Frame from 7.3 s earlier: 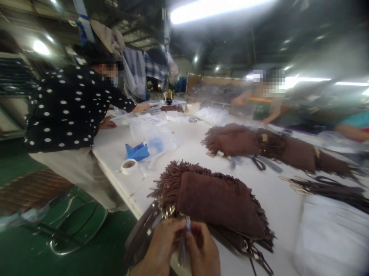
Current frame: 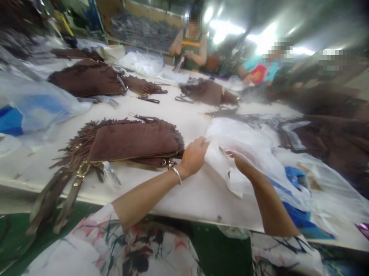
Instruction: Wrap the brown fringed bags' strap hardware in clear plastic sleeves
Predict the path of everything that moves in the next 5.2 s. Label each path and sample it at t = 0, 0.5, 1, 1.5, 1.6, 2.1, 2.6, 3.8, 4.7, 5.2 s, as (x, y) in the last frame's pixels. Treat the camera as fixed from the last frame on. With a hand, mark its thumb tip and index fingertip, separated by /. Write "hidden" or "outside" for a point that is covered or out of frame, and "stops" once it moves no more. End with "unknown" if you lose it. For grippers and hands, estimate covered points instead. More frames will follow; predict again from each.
long clear plastic sleeve: hidden hidden hidden (215, 163) (216, 164) (220, 177) (157, 207) (48, 233) (21, 275) outside
left hand: (206, 148)/(211, 144) (195, 158)/(203, 150) (207, 168)/(217, 161) (211, 172)/(211, 163) (214, 171)/(215, 161) (207, 173)/(215, 168) (160, 174)/(161, 177) (35, 243)/(47, 255) (29, 264)/(46, 256) (20, 268)/outside

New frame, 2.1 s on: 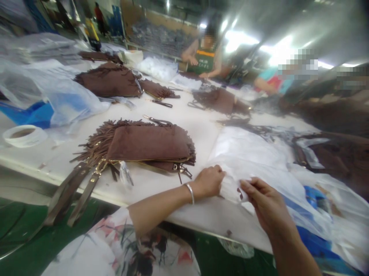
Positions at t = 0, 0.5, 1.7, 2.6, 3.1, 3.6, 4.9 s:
long clear plastic sleeve: (234, 189) (170, 214) (67, 227) (37, 266) (37, 267) (41, 265) (57, 233)
brown bag strap with gold clasp: (84, 198) (84, 198) (84, 198) (84, 198) (82, 194) (70, 198) (71, 195)
left hand: (219, 184)/(226, 179) (176, 181)/(175, 183) (55, 235)/(63, 248) (46, 255)/(59, 248) (35, 257)/(40, 268) (36, 255)/(43, 265) (56, 226)/(76, 226)
right hand: (241, 182)/(242, 185) (176, 191)/(181, 203) (82, 206)/(91, 195) (55, 238)/(63, 230) (66, 211)/(85, 207) (53, 216)/(69, 215) (58, 210)/(66, 216)

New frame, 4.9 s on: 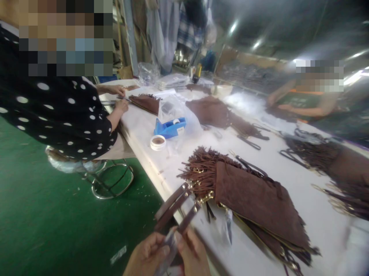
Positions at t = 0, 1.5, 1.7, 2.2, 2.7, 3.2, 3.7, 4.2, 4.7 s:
long clear plastic sleeve: (167, 253) (194, 219) (195, 216) (207, 210) (209, 211) (202, 232) (193, 243) (191, 238) (200, 220)
brown bag strap with gold clasp: (186, 222) (199, 219) (201, 215) (210, 211) (211, 213) (206, 232) (196, 242) (195, 234) (202, 220)
left hand: (170, 247)/(170, 248) (196, 209)/(197, 210) (197, 206)/(199, 202) (206, 199)/(208, 193) (208, 196)/(206, 198) (210, 210)/(208, 216) (208, 215)/(202, 213) (204, 216)/(200, 215) (202, 211)/(201, 214)
right hand: (178, 234)/(172, 236) (213, 200)/(209, 200) (215, 195)/(211, 197) (224, 206)/(210, 187) (222, 204)/(212, 193) (218, 199)/(211, 197) (213, 236)/(210, 224) (210, 223)/(204, 223) (212, 220)/(205, 218)

